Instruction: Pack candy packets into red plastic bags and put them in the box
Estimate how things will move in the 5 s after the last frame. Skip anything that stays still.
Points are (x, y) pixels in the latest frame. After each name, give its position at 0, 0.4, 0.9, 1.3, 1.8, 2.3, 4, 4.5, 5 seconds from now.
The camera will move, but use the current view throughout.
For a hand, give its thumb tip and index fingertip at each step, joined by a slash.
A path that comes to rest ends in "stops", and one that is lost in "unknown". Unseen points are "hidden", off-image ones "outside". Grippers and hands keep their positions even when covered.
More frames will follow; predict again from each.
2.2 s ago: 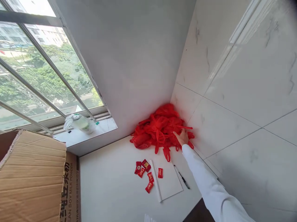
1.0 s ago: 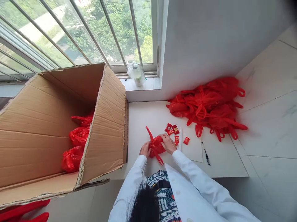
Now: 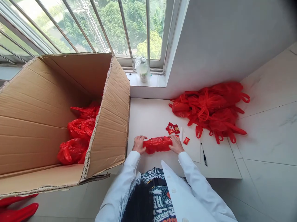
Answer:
left hand: (146, 147)/(148, 140) (151, 145)/(151, 145) (146, 147)/(144, 144) (147, 152)/(150, 152) (152, 160)/(149, 161) (140, 158)/(140, 163) (147, 163)/(150, 141) (142, 160)/(143, 140) (145, 158)/(147, 140)
right hand: (169, 145)/(166, 138) (160, 143)/(160, 143) (166, 137)/(166, 136) (166, 143)/(160, 141) (170, 150)/(169, 153) (169, 152)/(166, 137) unknown

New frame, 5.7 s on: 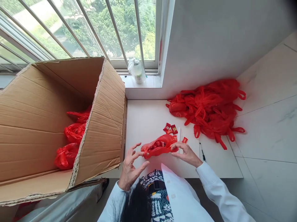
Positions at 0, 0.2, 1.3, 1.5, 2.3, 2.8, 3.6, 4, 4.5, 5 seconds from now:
red plastic bag of candy: (159, 146) (161, 149) (164, 159) (166, 161) (163, 155) (158, 156) (156, 160) (78, 122) hidden hidden
black and clear pen: (203, 153) (203, 153) (203, 153) (203, 153) (203, 153) (203, 153) hidden hidden hidden (203, 144)
left hand: (147, 160)/(147, 155) (153, 162)/(154, 153) (165, 151)/(167, 154) (164, 148)/(164, 154) (157, 150)/(159, 152) (147, 160)/(147, 162) outside (64, 220)/(68, 218) unknown
right hand: (173, 153)/(172, 152) (170, 147)/(169, 149) (169, 153)/(157, 151) (166, 149)/(164, 147) (157, 151)/(151, 147) (170, 145)/(168, 146) (156, 152)/(152, 151) (85, 122)/(78, 119) unknown

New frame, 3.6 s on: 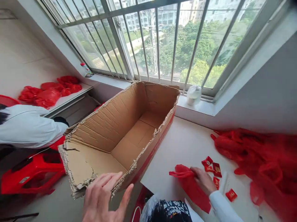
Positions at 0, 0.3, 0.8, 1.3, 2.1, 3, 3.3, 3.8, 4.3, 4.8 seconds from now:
red plastic bag of candy: (191, 187) (172, 121) hidden hidden hidden hidden hidden hidden hidden hidden
black and clear pen: hidden hidden hidden (277, 215) outside (277, 209) (254, 206) (249, 206) stops
small red candy packet: (231, 195) (231, 195) (231, 195) (231, 195) (227, 189) (200, 170) stops
left hand: (131, 184)/(127, 175) (130, 184)/(131, 184) unknown
right hand: (194, 178)/(187, 173) (179, 123)/(173, 119) unknown

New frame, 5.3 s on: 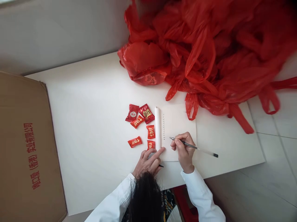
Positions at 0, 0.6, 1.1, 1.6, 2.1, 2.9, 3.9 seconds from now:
red plastic bag of candy: hidden hidden hidden hidden (233, 98) outside (78, 198)
black and clear pen: (194, 147) hidden hidden (192, 160) (193, 146) stops
left hand: (158, 163)/(158, 165) outside unknown

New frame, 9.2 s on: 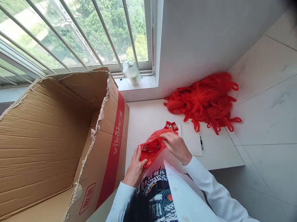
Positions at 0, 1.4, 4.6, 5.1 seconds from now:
red plastic bag of candy: (155, 147) (151, 160) hidden hidden
left hand: (147, 164)/(147, 166) (146, 147)/(145, 151) unknown
right hand: (165, 140)/(160, 137) (156, 148)/(149, 149) unknown

